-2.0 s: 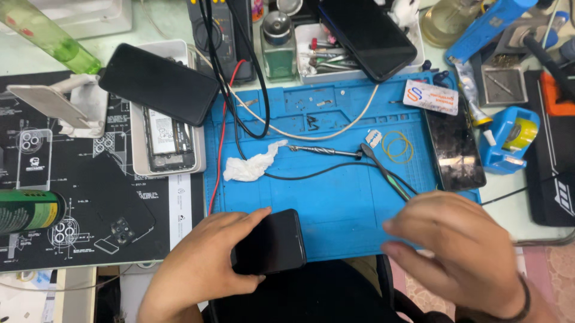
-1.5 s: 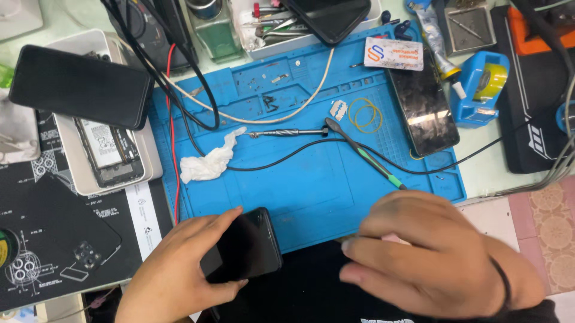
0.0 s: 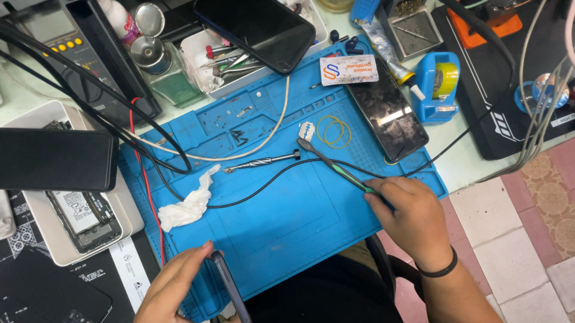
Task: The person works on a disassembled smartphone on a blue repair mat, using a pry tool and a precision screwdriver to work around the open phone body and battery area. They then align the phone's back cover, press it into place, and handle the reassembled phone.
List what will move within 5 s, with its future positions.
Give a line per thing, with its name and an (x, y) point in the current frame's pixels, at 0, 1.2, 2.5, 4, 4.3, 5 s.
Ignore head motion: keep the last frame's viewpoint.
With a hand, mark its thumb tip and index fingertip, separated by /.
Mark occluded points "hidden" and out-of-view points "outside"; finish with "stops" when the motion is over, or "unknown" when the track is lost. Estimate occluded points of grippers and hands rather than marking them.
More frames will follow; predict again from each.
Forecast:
black smartphone with dark blue frame: (231, 287) (238, 292) (258, 251) (274, 249) stops
green and black toothbrush: (342, 171) (353, 139) (344, 156) stops
left hand: (225, 308)/(207, 245) (260, 303)/(213, 241) (276, 272)/(225, 216) (283, 264)/(234, 217) stops
right hand: (366, 197)/(369, 185) (334, 174)/(339, 162) outside (281, 245)/(269, 237) (277, 248)/(269, 239) (283, 235)/(280, 227)

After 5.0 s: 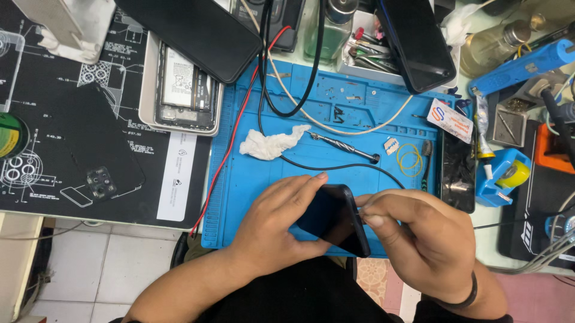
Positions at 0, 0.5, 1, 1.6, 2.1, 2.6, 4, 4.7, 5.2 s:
black smartphone with dark blue frame: (334, 219) (336, 219) (332, 220) (327, 218) (317, 219) (316, 204) (311, 208) stops
left hand: (326, 240)/(325, 175) (324, 240)/(325, 175) (327, 240)/(323, 174) (323, 241)/(319, 175) (320, 238)/(313, 175) (310, 233)/(314, 164) (296, 234)/(320, 180) (299, 238)/(321, 183) (300, 240)/(321, 181)
right hand: (368, 215)/(377, 207) (372, 213)/(383, 205) (364, 216)/(372, 212) (453, 158)/(467, 154) unknown

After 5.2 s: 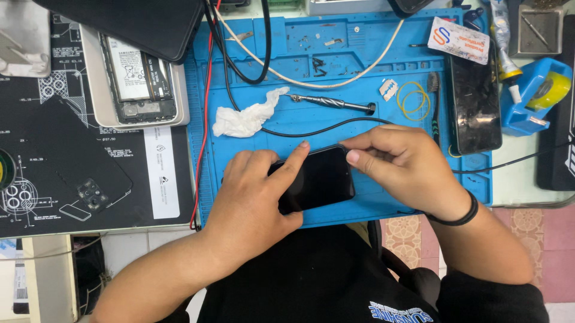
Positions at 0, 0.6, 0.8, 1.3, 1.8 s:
small SIM card tray: hidden (345, 160) (349, 160) (359, 137) (350, 88)
right hand: (351, 159)/(345, 147) (351, 161)/(342, 150) (355, 160)/(343, 151) (371, 134)/(361, 126) (360, 87)/(381, 81)

